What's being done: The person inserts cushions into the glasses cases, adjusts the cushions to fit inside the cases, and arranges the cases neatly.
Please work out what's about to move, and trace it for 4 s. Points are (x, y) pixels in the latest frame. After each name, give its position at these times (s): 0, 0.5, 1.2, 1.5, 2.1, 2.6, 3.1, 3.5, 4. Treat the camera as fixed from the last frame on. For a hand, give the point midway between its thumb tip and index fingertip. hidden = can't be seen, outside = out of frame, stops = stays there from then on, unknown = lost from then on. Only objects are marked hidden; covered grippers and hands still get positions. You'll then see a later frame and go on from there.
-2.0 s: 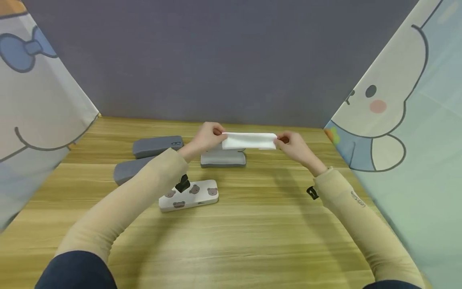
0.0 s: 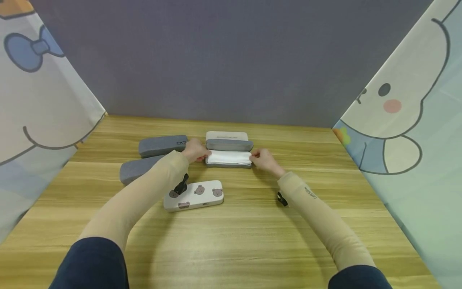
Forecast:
left hand: (206, 155) (206, 151) (205, 140) (205, 142) (207, 145) (207, 148) (207, 149) (207, 151) (207, 154)
right hand: (251, 158) (252, 155) (250, 146) (249, 146) (248, 149) (247, 153) (248, 154) stops

